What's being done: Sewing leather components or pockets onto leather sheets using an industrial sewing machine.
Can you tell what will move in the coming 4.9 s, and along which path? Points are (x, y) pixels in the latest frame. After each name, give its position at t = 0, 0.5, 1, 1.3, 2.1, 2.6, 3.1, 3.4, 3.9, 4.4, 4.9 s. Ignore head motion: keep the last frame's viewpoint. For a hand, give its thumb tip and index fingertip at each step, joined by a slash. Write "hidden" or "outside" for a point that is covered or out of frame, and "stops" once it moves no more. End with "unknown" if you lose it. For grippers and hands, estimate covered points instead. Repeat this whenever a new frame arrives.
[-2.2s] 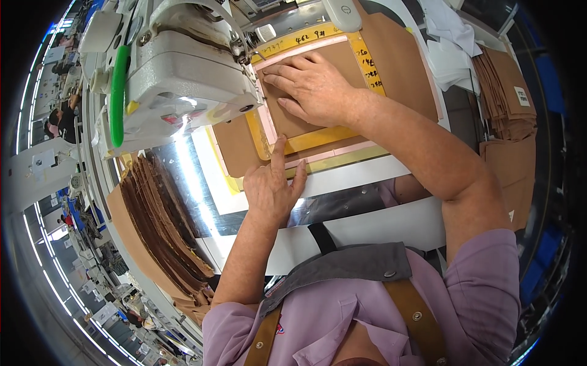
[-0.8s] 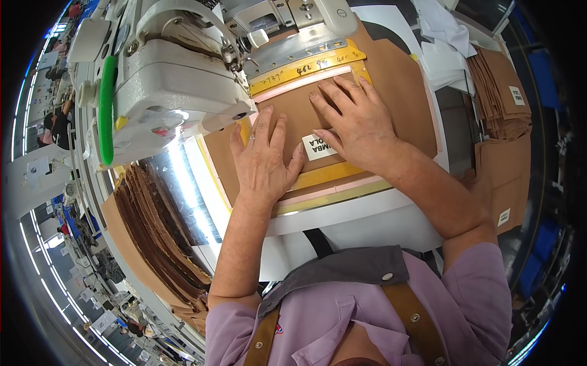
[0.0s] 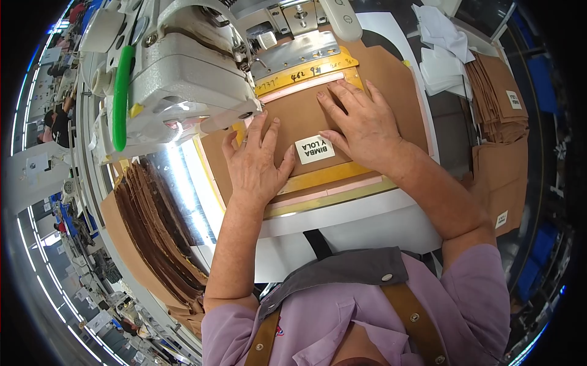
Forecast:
brown sheet with labeled pocket: (310, 124) (293, 130) (268, 135) (256, 139) (245, 145) (252, 144) (244, 151) (247, 151) (243, 153) (243, 153) (241, 146)
left hand: (287, 148)/(273, 122) (269, 149)/(254, 127) (249, 151)/(232, 128) (236, 151)/(220, 130) (256, 142)/(256, 122) (263, 134)/(261, 109) (273, 143)/(268, 118) (276, 144)/(269, 116) (272, 136)/(270, 115) (275, 155)/(273, 133) (275, 149)/(272, 129)
right hand: (323, 134)/(325, 96) (305, 140)/(305, 102) (296, 140)/(297, 106) (283, 145)/(283, 111) (271, 154)/(263, 122) (303, 90)/(319, 67) (313, 83)/(323, 81) (317, 81)/(326, 79) (296, 190)/(292, 177) (301, 180)/(295, 176) (299, 173)/(291, 169)

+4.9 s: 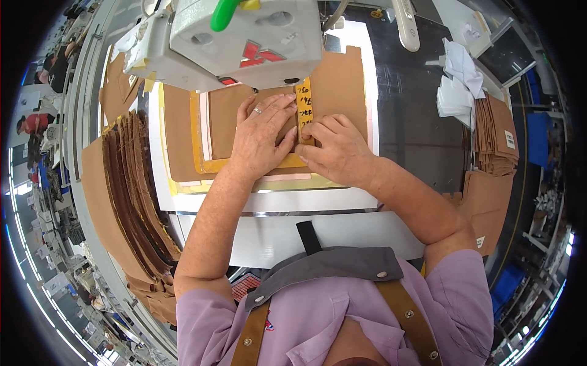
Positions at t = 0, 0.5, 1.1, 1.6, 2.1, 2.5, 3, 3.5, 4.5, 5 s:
brown sheet with labeled pocket: (259, 117) (259, 104) (262, 87) (259, 67) (249, 67) (254, 66) (305, 51) (322, 52) (487, 212) (473, 214)
left hand: (291, 129)/(295, 108) (289, 123)/(293, 99) (287, 125)/(290, 100) (268, 126)/(266, 97) (243, 189)/(214, 166) (235, 187)/(214, 165) (241, 183)/(218, 161) (250, 100)/(240, 86) (422, 265)/(425, 258) (324, 212)/(324, 205)
right hand: (310, 157)/(304, 152) (308, 142)/(302, 133) (302, 122)/(307, 105) (298, 98)/(303, 83) (298, 96)/(301, 82) (316, 106)/(322, 81) (376, 107)/(393, 85) (396, 92)/(403, 78) (523, 250)/(524, 245) (468, 157)/(473, 153)

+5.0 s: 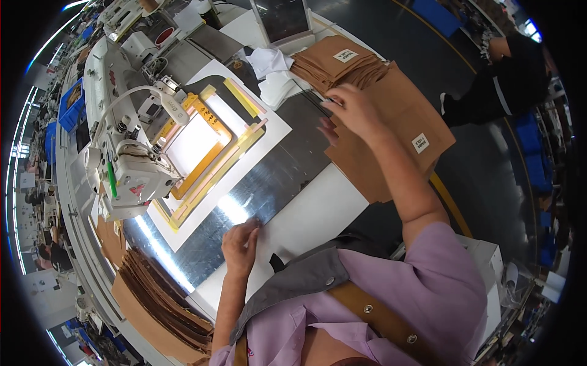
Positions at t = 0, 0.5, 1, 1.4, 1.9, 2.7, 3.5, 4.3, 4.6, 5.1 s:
translucent white strip: hidden (274, 92) (274, 90) (277, 88) (245, 182) (231, 194) (217, 186) (217, 182) (215, 171) (209, 174)
left hand: (259, 233)/(254, 229) (229, 249)/(227, 251) (234, 238)/(232, 238) (236, 239)/(234, 240) (250, 217)/(226, 201) (246, 225)/(222, 209) (234, 216)/(204, 202) (227, 201)/(199, 187) stops
right hand: (324, 106)/(329, 98) (278, 84)/(283, 85) (279, 86)/(280, 86) (283, 84)/(287, 86) (253, 218)/(241, 203) (253, 197)/(247, 174) (237, 172)/(233, 159) (233, 192)/(221, 168) (226, 209)/(209, 187) (225, 189)/(217, 161)

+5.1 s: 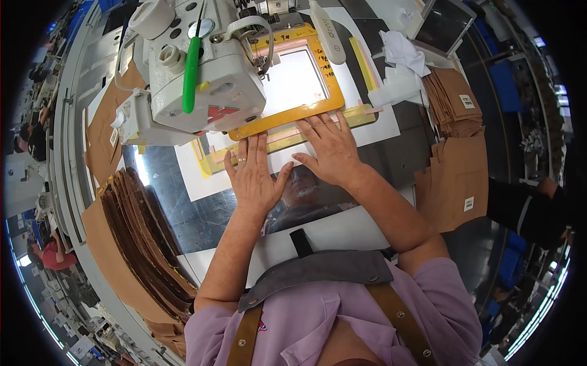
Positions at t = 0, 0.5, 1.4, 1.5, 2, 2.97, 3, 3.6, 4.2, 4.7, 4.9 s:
translucent white strip: (283, 127) (284, 115) hidden hidden hidden hidden hidden hidden hidden hidden hidden
plain brown leather sheet: (116, 265) (116, 265) (116, 265) (116, 265) (116, 265) (118, 268) (119, 266) (128, 233) (313, 215) (305, 224) (308, 257)
right hand: (295, 154)/(301, 118) (297, 143)/(300, 104) (292, 141)/(303, 110) (289, 142)/(300, 111) (303, 136)/(318, 101) (330, 110)/(351, 87) (330, 109)/(351, 86) (351, 179)/(349, 160) (410, 154)/(406, 136) (353, 175)/(356, 158) (392, 196)/(391, 177)

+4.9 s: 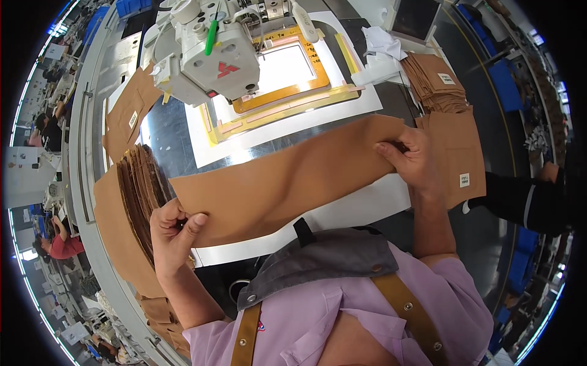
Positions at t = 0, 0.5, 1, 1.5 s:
plain brown leather sheet: (289, 183) (305, 149) (304, 121) (290, 73)
left hand: (208, 207)/(203, 207) (234, 140)/(229, 150) (220, 121)/(216, 123) (185, 123)/(183, 120)
right hand: (368, 142)/(366, 129) (339, 106)/(350, 109) (332, 74)/(337, 76) (306, 20)/(309, 17)

